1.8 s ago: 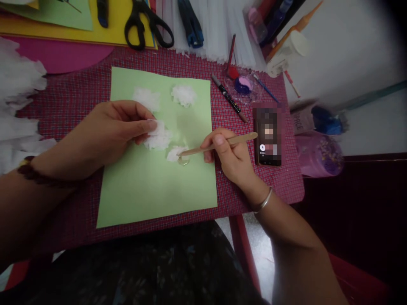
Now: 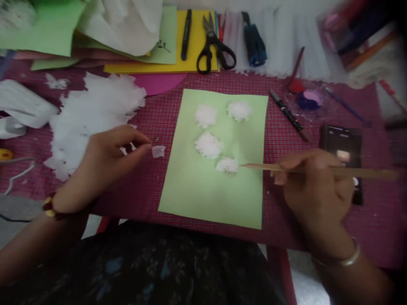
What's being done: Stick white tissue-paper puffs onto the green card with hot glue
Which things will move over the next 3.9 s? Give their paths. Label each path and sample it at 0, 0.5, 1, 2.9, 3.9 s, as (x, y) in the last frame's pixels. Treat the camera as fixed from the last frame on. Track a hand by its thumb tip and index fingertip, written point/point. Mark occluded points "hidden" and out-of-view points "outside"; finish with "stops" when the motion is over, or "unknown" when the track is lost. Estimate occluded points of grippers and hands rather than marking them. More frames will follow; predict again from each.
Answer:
flat wooden stick: (318, 171) (284, 169) (273, 166) (294, 171) (299, 172)
small white tissue square: (158, 152) (196, 148) (216, 163) hidden hidden
left hand: (149, 146)/(148, 148) (191, 153)/(188, 152) (212, 162)/(210, 163) (126, 159)/(124, 156) (113, 161)/(110, 161)
right hand: (307, 158)/(284, 171) (283, 156)/(266, 171) (274, 153)/(256, 165) (289, 159)/(271, 173) (287, 159)/(273, 171)

